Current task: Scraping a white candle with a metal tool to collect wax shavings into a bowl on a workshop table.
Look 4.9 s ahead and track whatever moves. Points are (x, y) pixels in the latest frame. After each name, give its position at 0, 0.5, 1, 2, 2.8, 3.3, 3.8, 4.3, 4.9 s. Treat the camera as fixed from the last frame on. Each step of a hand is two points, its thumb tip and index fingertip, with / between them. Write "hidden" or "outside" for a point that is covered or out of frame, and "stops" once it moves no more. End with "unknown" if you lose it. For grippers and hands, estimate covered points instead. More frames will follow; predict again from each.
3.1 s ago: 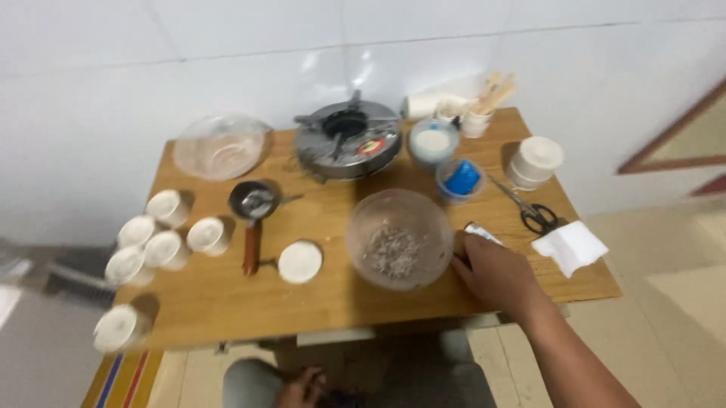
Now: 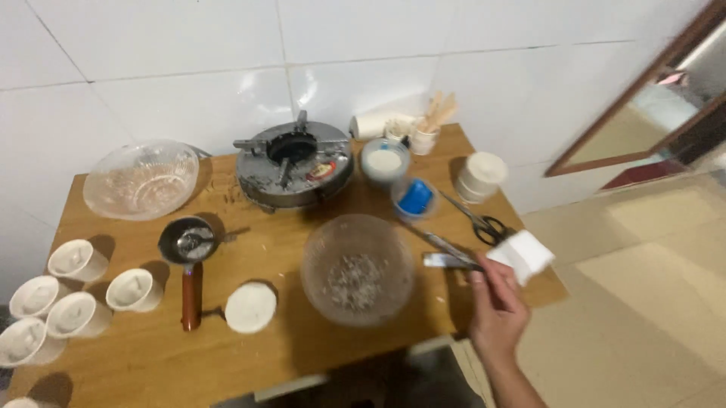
white wax candle disc: (251, 307) (251, 307) (251, 307) (313, 288) (317, 282) (331, 299) (382, 241) (414, 243) (426, 228)
slim metal utility knife: (445, 246) (446, 298) (445, 298) (431, 269) (437, 265) (433, 262) (449, 259) (414, 194) (440, 173)
right hand: (477, 280)/(481, 260) (463, 330)/(465, 312) (460, 333)/(451, 319) (456, 278)/(453, 288) (455, 275)/(451, 275) (455, 273)/(459, 279) (472, 269)/(479, 275) (427, 216)/(424, 227) (444, 196)/(438, 208)

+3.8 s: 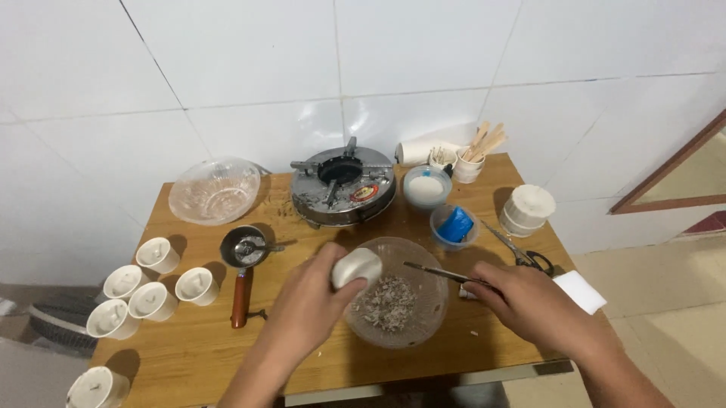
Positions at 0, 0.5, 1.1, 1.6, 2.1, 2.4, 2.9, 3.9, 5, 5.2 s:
white wax candle disc: (356, 270) (401, 268) (411, 248) (415, 262) (402, 261) (377, 260) (374, 264) (357, 269) (349, 196) (345, 203)
slim metal utility knife: (445, 274) (397, 201) (428, 171) (425, 179) (424, 176) (420, 196) (427, 234) (398, 261) (383, 208) (374, 226)
left hand: (366, 286)/(350, 275) (397, 279)/(389, 265) (394, 302)/(390, 272) (390, 289)/(392, 283) (409, 291)/(395, 253) (386, 280)/(369, 261) (377, 273)/(370, 256) (381, 281)/(374, 263) (365, 214)/(359, 205) (363, 229)/(358, 219)
right hand: (472, 287)/(480, 292) (414, 229)/(412, 240) (435, 201)/(429, 213) (434, 203)/(426, 224) (431, 207)/(422, 226) (423, 216)/(416, 216) (441, 254)/(420, 245) (405, 271)/(407, 283) (389, 206)/(375, 185) (379, 224)/(376, 188)

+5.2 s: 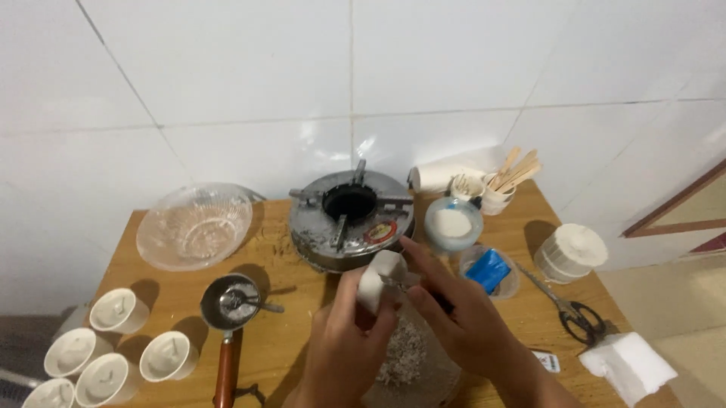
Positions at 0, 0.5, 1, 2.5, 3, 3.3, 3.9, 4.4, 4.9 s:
white wax candle disc: (382, 282) (381, 294) (384, 295) (386, 302) (385, 304) (385, 304) (382, 304) stops
slim metal utility knife: (405, 289) (397, 313) (401, 317) (407, 314) (407, 312) (409, 306) (409, 301) (400, 330) (401, 327)
left hand: (392, 295)/(382, 278) (397, 318)/(371, 274) (401, 316)/(379, 274) (400, 326)/(382, 280) (402, 323)/(384, 275) (403, 321)/(382, 276) (402, 320)/(380, 272) (394, 316)/(374, 268) (401, 321)/(375, 267)
right hand: (413, 289)/(404, 237) (398, 316)/(396, 259) (400, 318)/(396, 259) (406, 314)/(397, 261) (407, 313)/(396, 262) (409, 308)/(395, 262) (413, 305)/(397, 264) (400, 332)/(402, 262) (403, 326)/(402, 263)

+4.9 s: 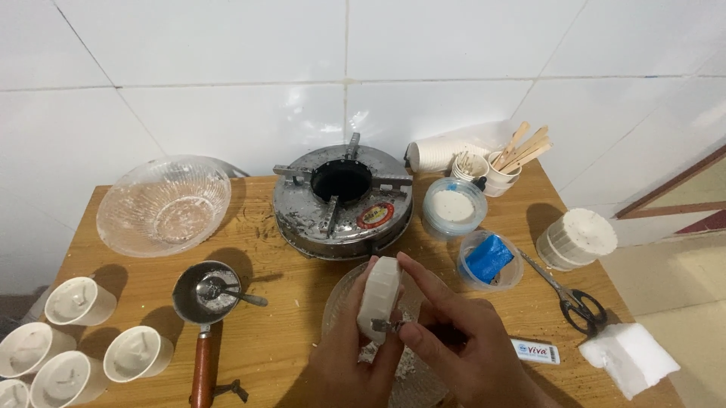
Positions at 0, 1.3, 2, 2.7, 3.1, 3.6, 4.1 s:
white wax candle disc: (379, 297) (384, 302) (389, 308) (391, 314) (400, 304) (400, 300) (396, 296)
slim metal utility knife: (403, 329) (411, 321) (416, 323) (420, 307) (418, 294) (425, 315) (415, 323)
left hand: (403, 322)/(373, 260) (401, 333)/(376, 259) (408, 337)/(373, 269) (412, 335)/(380, 268) (406, 334)/(392, 256) (416, 342)/(391, 256) (418, 329)/(391, 254)
right hand: (405, 328)/(404, 255) (414, 320)/(398, 255) (418, 318)/(392, 258) (426, 308)/(395, 261) (420, 297)/(402, 258) (428, 306)/(409, 245) (414, 316)/(400, 249)

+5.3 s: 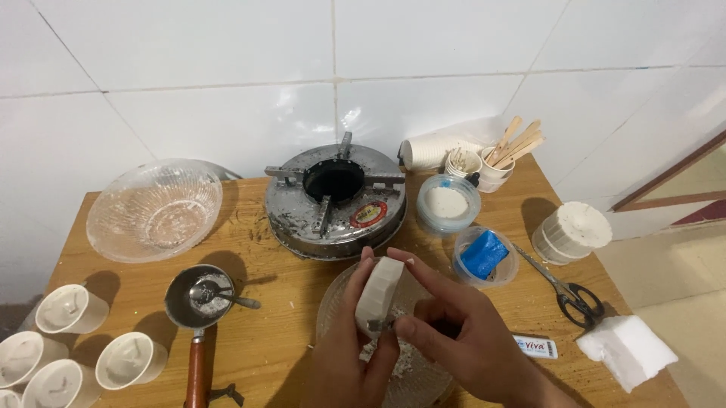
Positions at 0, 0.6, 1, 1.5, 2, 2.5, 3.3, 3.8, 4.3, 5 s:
slim metal utility knife: (397, 324) (396, 321) (398, 319) (397, 326) (405, 316) (405, 313) (405, 311) (413, 302) (403, 301) (403, 315)
left hand: (396, 329)/(367, 257) (397, 327)/(374, 262) (395, 325)/(376, 263) (393, 329)/(375, 261) (392, 331)/(377, 265) (395, 331)/(376, 265) (392, 332)/(375, 265) (397, 334)/(378, 266) (410, 330)/(384, 248) (397, 332)/(377, 252)
right hand: (398, 320)/(388, 250) (398, 314)/(390, 250) (400, 314)/(390, 251) (398, 322)/(387, 252) (406, 312)/(386, 262) (407, 308)/(385, 261) (408, 305)/(384, 262) (414, 299)/(387, 262) (405, 304)/(386, 253) (399, 313)/(385, 255)

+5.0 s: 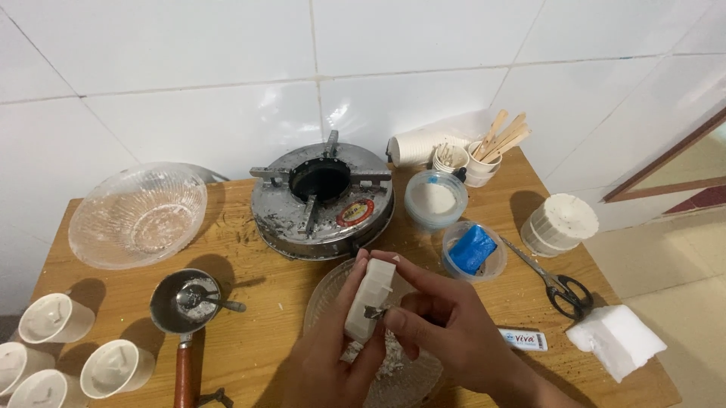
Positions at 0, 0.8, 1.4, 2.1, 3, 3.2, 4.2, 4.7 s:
right hand: (385, 313)/(370, 255) (392, 307)/(373, 257) (389, 313)/(375, 254) (389, 312)/(377, 254) (395, 306)/(376, 259) (398, 304)/(376, 260) (394, 311)/(376, 261) (389, 320)/(371, 260)

